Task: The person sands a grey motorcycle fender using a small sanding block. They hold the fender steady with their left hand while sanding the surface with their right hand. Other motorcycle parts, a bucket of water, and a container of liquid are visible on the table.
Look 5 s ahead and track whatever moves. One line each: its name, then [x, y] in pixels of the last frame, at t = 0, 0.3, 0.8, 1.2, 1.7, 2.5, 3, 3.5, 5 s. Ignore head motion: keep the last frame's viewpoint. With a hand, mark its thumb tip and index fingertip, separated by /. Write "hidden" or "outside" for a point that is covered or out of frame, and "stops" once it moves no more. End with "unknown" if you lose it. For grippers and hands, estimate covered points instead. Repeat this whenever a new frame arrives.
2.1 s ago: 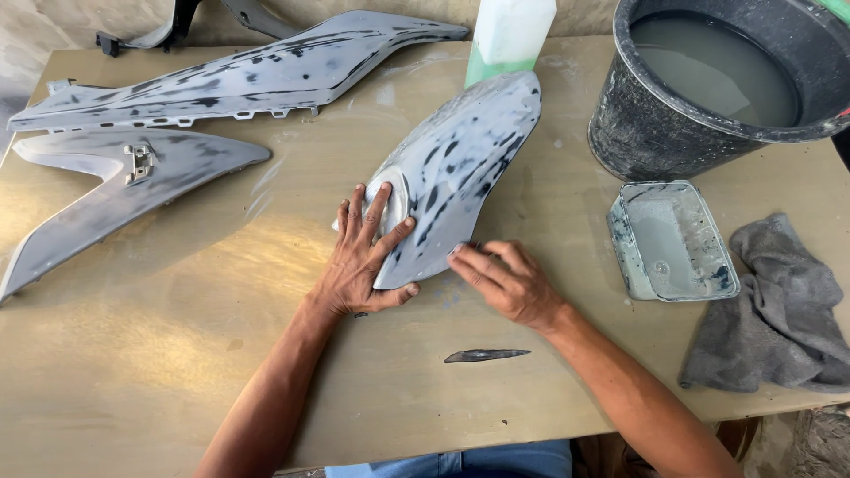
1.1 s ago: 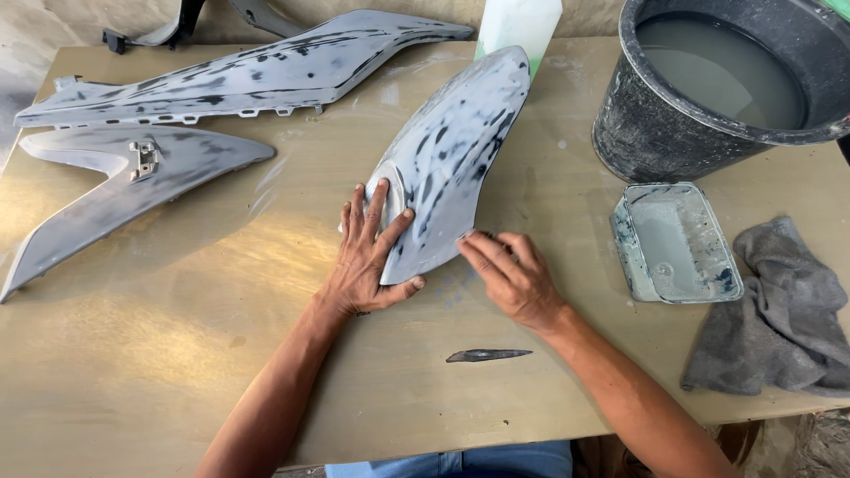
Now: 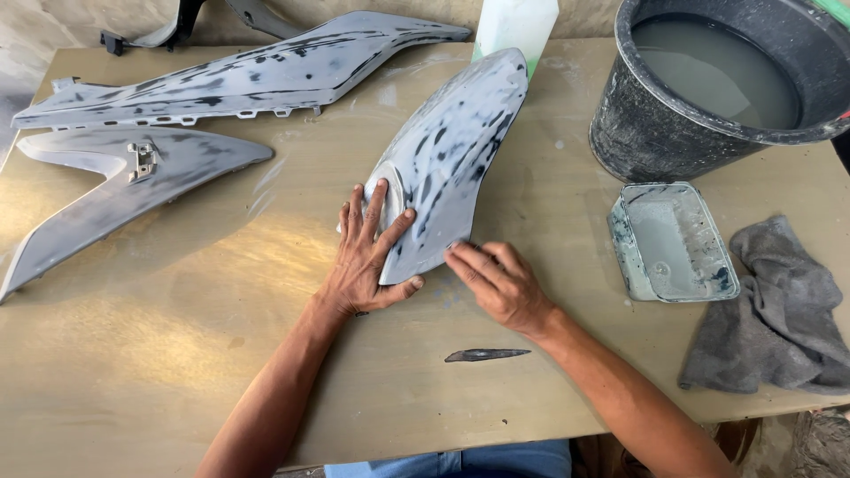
small sanding block: [456, 246] [455, 244] [468, 229] [463, 236] [465, 236] [462, 246] [470, 241] [457, 252] [454, 250]

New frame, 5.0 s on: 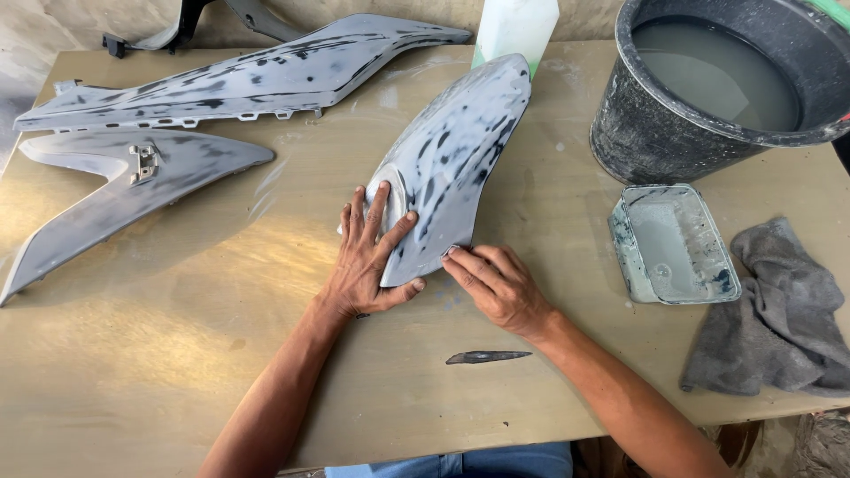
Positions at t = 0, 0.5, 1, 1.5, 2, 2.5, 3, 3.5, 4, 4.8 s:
small sanding block: [453, 251] [469, 232] [455, 247] [461, 239] [459, 243] [465, 236] [456, 250] [460, 249] [473, 239] [459, 249]

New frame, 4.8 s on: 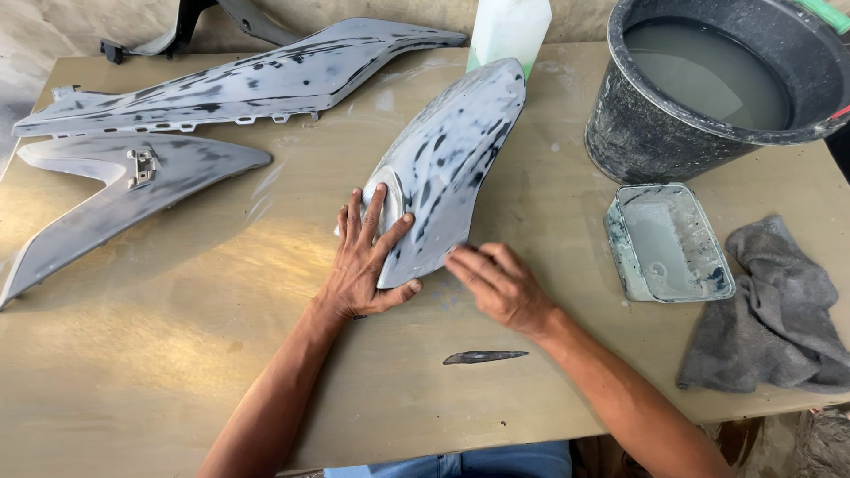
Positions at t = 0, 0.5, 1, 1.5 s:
small sanding block: [454, 251] [461, 246] [454, 254] [442, 268]
right hand: [470, 265]/[446, 259] [477, 260]/[454, 253] [465, 270]/[444, 265] [457, 286]/[437, 274]

